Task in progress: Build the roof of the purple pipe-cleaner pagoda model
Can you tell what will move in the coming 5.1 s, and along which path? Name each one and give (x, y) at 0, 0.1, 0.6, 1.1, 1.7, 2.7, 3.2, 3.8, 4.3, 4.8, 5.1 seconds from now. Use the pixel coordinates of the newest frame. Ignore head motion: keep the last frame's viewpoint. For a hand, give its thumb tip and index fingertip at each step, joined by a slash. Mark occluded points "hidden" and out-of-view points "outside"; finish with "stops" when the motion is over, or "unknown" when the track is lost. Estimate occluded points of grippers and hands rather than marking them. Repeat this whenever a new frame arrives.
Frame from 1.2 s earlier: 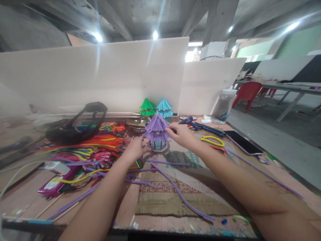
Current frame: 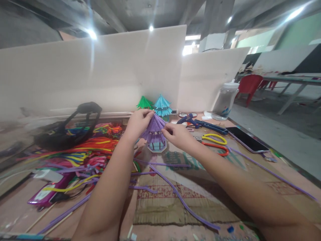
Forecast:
short purple pipe-cleaner piece: (160, 125) (160, 124) (162, 127) (163, 132) (162, 126) hidden hidden hidden hidden hidden hidden
left hand: (153, 112)/(155, 114) (154, 112)/(155, 114) (156, 114)/(156, 115) (155, 115)/(155, 115) (155, 114)/(155, 115) (139, 111)/(139, 117) (143, 124)/(143, 125) (150, 114)/(151, 109) (155, 114)/(158, 113) (158, 119)/(158, 116) (158, 118)/(158, 117)
right hand: (162, 130)/(166, 136) (162, 130)/(166, 136) (162, 132)/(165, 139) (162, 135)/(166, 142) (162, 132)/(168, 139) (170, 135)/(175, 141) (174, 124)/(176, 127) (170, 127)/(170, 127) (170, 129)/(168, 129) (169, 131)/(166, 130) (170, 132)/(168, 131)

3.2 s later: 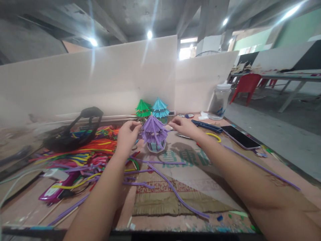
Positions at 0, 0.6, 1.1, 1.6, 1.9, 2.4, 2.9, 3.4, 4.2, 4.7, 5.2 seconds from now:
purple pipe-cleaner pagoda: (154, 133) (154, 133) (155, 134) (155, 134) (155, 134) (154, 136) (152, 136) (154, 136) (160, 135) stops
left hand: (141, 126)/(141, 126) (146, 116)/(148, 112) (151, 116)/(154, 115) (154, 120)/(154, 117) (154, 119)/(154, 118) (147, 112)/(149, 116) (134, 130)/(134, 133) (150, 153)/(150, 151) (149, 132)/(150, 132) (138, 124)/(137, 129) (141, 127)/(139, 130)
right hand: (169, 124)/(172, 127) (165, 127)/(165, 128) (165, 129)/(164, 129) (165, 131)/(162, 130) (166, 132)/(164, 131) (169, 128)/(168, 128) (168, 131)/(164, 128) (167, 139)/(161, 133) (169, 139)/(167, 136) stops

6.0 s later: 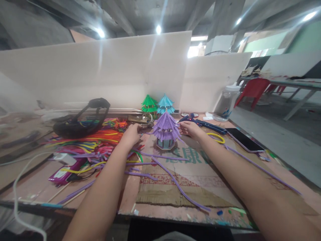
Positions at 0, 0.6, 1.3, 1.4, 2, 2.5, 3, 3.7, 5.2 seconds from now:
left hand: (141, 134)/(142, 128) (145, 132)/(148, 128) (149, 125)/(149, 128) (148, 132)/(150, 128) (158, 142)/(157, 142) (156, 142)/(158, 139) stops
right hand: (178, 123)/(179, 125) (183, 113)/(184, 114) (181, 118)/(178, 118) (182, 118)/(176, 115) (176, 117)/(172, 121) (176, 118)/(176, 121) (180, 112)/(185, 118) (175, 125)/(173, 122) (188, 105)/(189, 115)

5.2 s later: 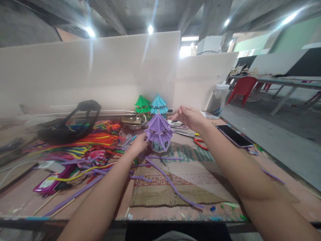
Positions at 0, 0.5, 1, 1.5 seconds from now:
right hand: (178, 104)/(181, 115) (174, 124)/(173, 122) (175, 116)/(175, 123) (180, 111)/(176, 112)

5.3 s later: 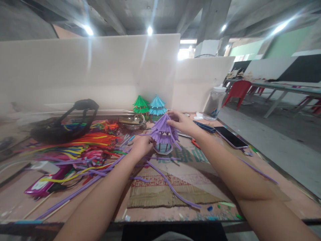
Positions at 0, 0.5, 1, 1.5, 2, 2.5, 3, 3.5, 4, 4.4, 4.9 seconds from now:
right hand: (166, 121)/(165, 115) (168, 121)/(170, 122) (171, 121)/(171, 121) (169, 130)/(177, 136) (167, 130)/(175, 135) (170, 132)/(176, 136) (170, 131)/(176, 135) (169, 126)/(175, 132) (166, 126)/(164, 124) (171, 118)/(173, 123) (167, 121)/(171, 127)

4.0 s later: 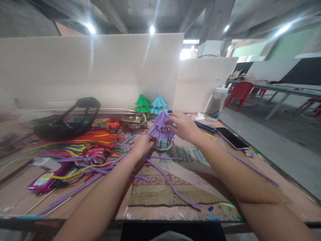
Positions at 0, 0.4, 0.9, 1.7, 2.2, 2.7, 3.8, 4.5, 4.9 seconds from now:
right hand: (167, 126)/(166, 124) (173, 117)/(175, 123) (169, 121)/(173, 126) (171, 117)/(172, 122) (172, 119)/(171, 120) (169, 126)/(171, 128) (170, 120)/(171, 124) (169, 119)/(166, 112) (170, 118)/(166, 117)

